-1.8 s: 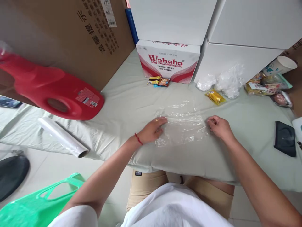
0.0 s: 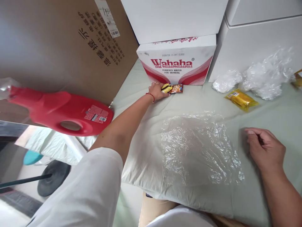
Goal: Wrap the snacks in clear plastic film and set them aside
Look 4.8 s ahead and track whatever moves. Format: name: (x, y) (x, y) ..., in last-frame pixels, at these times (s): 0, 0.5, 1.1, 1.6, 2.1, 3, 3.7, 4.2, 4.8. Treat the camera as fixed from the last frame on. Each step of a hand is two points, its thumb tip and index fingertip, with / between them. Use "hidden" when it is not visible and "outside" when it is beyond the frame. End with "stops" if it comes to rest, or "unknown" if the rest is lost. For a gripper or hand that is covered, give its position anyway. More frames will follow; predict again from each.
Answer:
clear plastic film sheet: (201, 149) (201, 149) (201, 149) (201, 149) (201, 149) (201, 149) (201, 149) (206, 143) (209, 148)
yellow snack packet with black stripe: (166, 88) (170, 91) (202, 145) (190, 137) (200, 143) (169, 144) (165, 141) (175, 131) (194, 142)
blue snack packet: hidden hidden (215, 146) (224, 160) (224, 160) (193, 147) (198, 150) stops
left hand: (170, 95)/(166, 86) (172, 96)/(168, 88) (196, 148)/(200, 131) (192, 143)/(188, 130) (200, 150)/(198, 132) (177, 144)/(172, 139) (175, 141)/(171, 136) (183, 127)/(176, 128) (198, 149)/(193, 130)
right hand: (249, 132)/(244, 131) (247, 133)/(243, 133) (247, 133)/(242, 135) (246, 134)/(241, 135) (246, 134)/(241, 136) (205, 141)/(196, 138) (188, 164)/(181, 157) (173, 194)/(167, 174) (174, 189)/(167, 175)

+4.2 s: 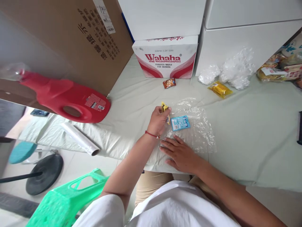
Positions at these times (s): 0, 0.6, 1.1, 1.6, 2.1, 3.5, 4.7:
clear plastic film sheet: (193, 126) (194, 127) (194, 127) (194, 127) (190, 131) (181, 132) (176, 129)
yellow snack packet with black stripe: (165, 109) (181, 122) (183, 123) (180, 125) (180, 123) (171, 121) (172, 120)
blue snack packet: (180, 123) (180, 123) (180, 123) (180, 123) (180, 123) (172, 128) (176, 127)
left hand: (172, 109)/(167, 110) (185, 129)/(181, 114) (180, 121)/(179, 112) (160, 115)/(161, 112) (174, 130)/(177, 127) (151, 128)/(157, 129) (168, 127)/(173, 129)
right hand: (165, 161)/(160, 149) (166, 158)/(160, 150) (166, 157)/(160, 150) (185, 106)/(183, 101) (179, 106)/(178, 107) (179, 124)/(175, 126) (175, 115)/(173, 117)

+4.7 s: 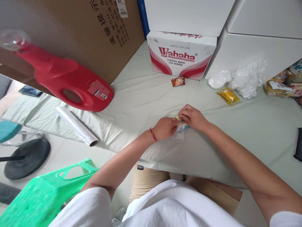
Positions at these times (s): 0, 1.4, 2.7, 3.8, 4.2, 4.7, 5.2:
clear plastic film sheet: (180, 129) (174, 125) (190, 126) (263, 105) (287, 99) stops
yellow snack packet with black stripe: (179, 120) (175, 124) (197, 129) hidden hidden hidden hidden
blue snack packet: (184, 127) (176, 132) (188, 125) (264, 105) (287, 99) stops
golden yellow snack packet: (229, 96) (229, 96) (229, 96) (229, 96) (229, 96) (226, 93) (191, 87)
crumpled clear plastic film: (216, 81) (216, 81) (216, 81) (216, 81) (216, 81) (216, 81) (212, 86)
left hand: (174, 126)/(178, 129) (163, 115)/(161, 115) (192, 146)/(197, 131) (153, 144)/(160, 137) (153, 140)/(157, 140) (169, 104)/(170, 104) (171, 100)/(170, 99)
right hand: (182, 114)/(180, 116) (181, 124)/(174, 122) (195, 131)/(189, 126) unknown

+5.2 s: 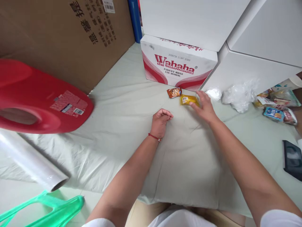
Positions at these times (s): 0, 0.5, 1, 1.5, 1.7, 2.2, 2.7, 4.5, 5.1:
crumpled clear plastic film: (209, 99) (205, 103) (205, 112) (195, 128) (198, 126) (199, 124) (196, 120) (204, 137) (201, 138)
left hand: (171, 116)/(169, 115) (173, 116)/(172, 115) (180, 124)/(180, 123) (195, 137)/(194, 128) (194, 140)/(196, 130) (190, 133)/(190, 135) (182, 121)/(180, 122) (191, 140)/(185, 135) (189, 144)/(186, 141)
right hand: (191, 104)/(195, 94) (211, 105)/(212, 103) (209, 109)/(213, 105) (201, 126)/(205, 130) (203, 127)/(208, 131) (203, 130)/(207, 121) (209, 129)/(209, 128) unknown

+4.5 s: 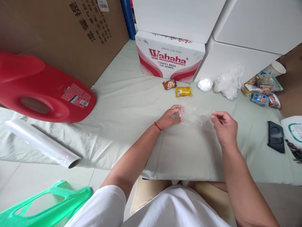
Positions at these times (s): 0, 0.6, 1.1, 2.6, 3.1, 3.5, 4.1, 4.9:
crumpled clear plastic film: (196, 120) (193, 120) (189, 124) (187, 142) (187, 131) (181, 136) (187, 133) (186, 136)
left hand: (185, 122)/(179, 119) (183, 124)/(180, 123) (184, 113)/(181, 117) (162, 135)/(160, 117) (167, 115)/(168, 123) (151, 119)/(147, 116) (171, 128)/(169, 118) (169, 127)/(167, 117)

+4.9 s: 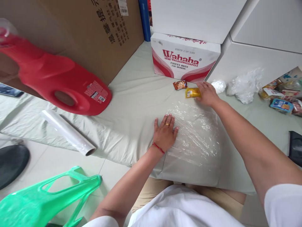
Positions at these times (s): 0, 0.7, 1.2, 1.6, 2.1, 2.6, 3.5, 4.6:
red-brown snack packet: (180, 84) (180, 84) (179, 85) (190, 90) (194, 126) (196, 127) (192, 130) (190, 129)
golden yellow snack packet: (193, 93) (190, 129) (190, 130) (190, 130) (190, 130) (190, 130) (185, 130) (188, 132)
left hand: (177, 127)/(175, 117) (177, 127)/(175, 117) (177, 127)/(176, 117) (177, 127)/(175, 117) (177, 127)/(175, 117) (176, 127)/(176, 118) (180, 160)/(187, 152) (172, 129)/(176, 130)
right hand: (197, 98)/(195, 86) (191, 135)/(190, 122) (185, 93)/(181, 82) (195, 91)/(192, 91) (200, 120)/(197, 123) (193, 130)/(192, 122) (192, 133)/(188, 125) (193, 130)/(187, 126)

